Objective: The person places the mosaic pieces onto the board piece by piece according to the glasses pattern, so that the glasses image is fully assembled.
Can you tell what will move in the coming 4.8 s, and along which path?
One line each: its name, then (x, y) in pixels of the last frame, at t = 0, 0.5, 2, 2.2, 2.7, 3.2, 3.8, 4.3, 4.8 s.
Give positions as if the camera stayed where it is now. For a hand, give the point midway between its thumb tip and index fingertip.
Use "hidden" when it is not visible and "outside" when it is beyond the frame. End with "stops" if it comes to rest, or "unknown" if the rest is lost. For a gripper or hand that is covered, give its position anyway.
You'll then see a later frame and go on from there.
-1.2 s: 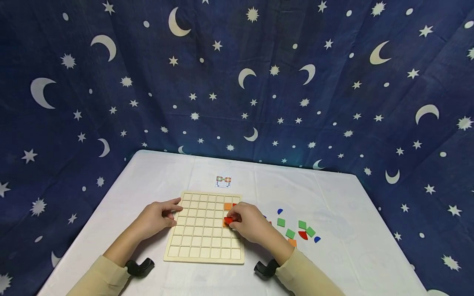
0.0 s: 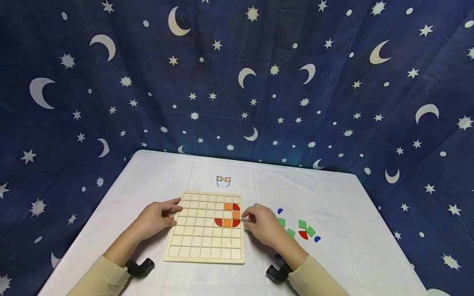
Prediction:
red quarter-circle piece: (269, 225) (269, 225) (224, 210) (220, 206) stops
right hand: (244, 224) (270, 227) (224, 212) (221, 208) (221, 208) (247, 211) (282, 235) (295, 248) (288, 241)

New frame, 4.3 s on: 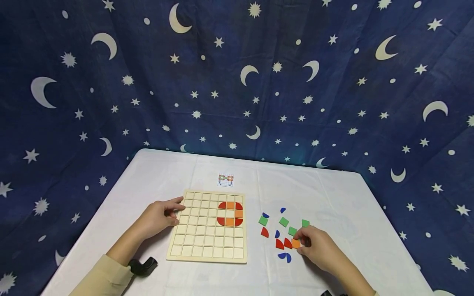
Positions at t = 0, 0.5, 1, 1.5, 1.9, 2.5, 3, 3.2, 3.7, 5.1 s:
orange square piece: (296, 243) (290, 237) (258, 222) (230, 214) (221, 212) stops
green square piece: (264, 220) (264, 220) (264, 220) (264, 220) (264, 220) (264, 220) (264, 220) (264, 220) (264, 220) (223, 211)
right hand: (298, 247) (291, 241) (259, 226) (231, 217) (223, 215) (225, 214) (247, 219) (259, 223) (275, 227) (223, 213)

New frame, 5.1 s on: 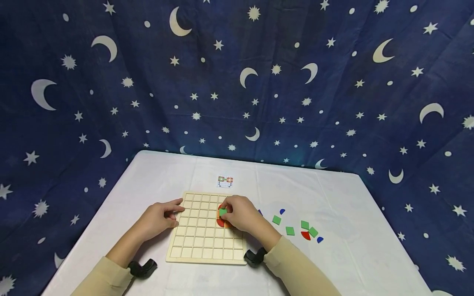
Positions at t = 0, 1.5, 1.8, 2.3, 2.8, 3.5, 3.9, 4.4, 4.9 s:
green square piece: (223, 212) (212, 214) stops
green square piece: (277, 220) (277, 220) (276, 219) (276, 219) (275, 219) (243, 213) (223, 213) (206, 212) (203, 213)
right hand: (222, 215) (236, 214) (252, 216) (274, 222) (277, 223) (244, 215) (224, 215) (207, 214) (204, 215)

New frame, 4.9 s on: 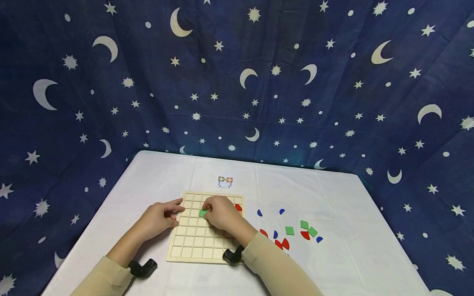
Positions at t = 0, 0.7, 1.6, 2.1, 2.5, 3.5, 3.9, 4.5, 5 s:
red quarter-circle piece: (264, 233) (264, 233) (264, 233) (264, 233) (261, 230) (211, 207) (205, 204) stops
right hand: (204, 215) (222, 214) (270, 227) (267, 237) (259, 234) (209, 209) (204, 207) (205, 206) (223, 208)

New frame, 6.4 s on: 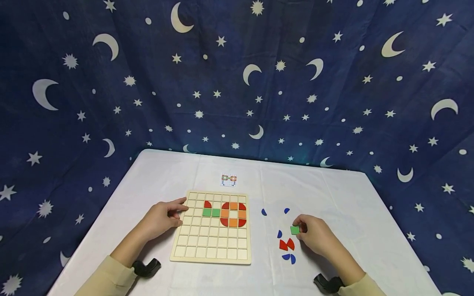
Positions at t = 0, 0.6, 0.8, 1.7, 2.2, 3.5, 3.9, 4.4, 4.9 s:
green square piece: (295, 230) (276, 221) (263, 217) (213, 209) (200, 204) stops
right hand: (298, 234) (278, 225) (265, 221) (214, 212) (201, 206) (226, 209) (251, 218) (288, 230) (294, 246)

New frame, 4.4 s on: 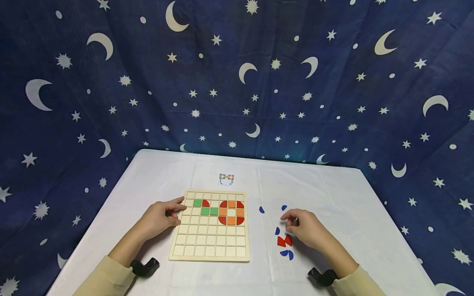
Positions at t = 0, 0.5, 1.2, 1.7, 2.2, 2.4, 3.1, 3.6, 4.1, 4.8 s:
red quarter-circle piece: (288, 240) (289, 241) (290, 242) (286, 237) (284, 237) (285, 235) (250, 214) (217, 205) (196, 201) (189, 202)
right hand: (285, 227) (291, 243) (292, 242) (290, 244) (286, 239) (286, 238) (251, 217) (216, 209) (196, 203) (191, 203)

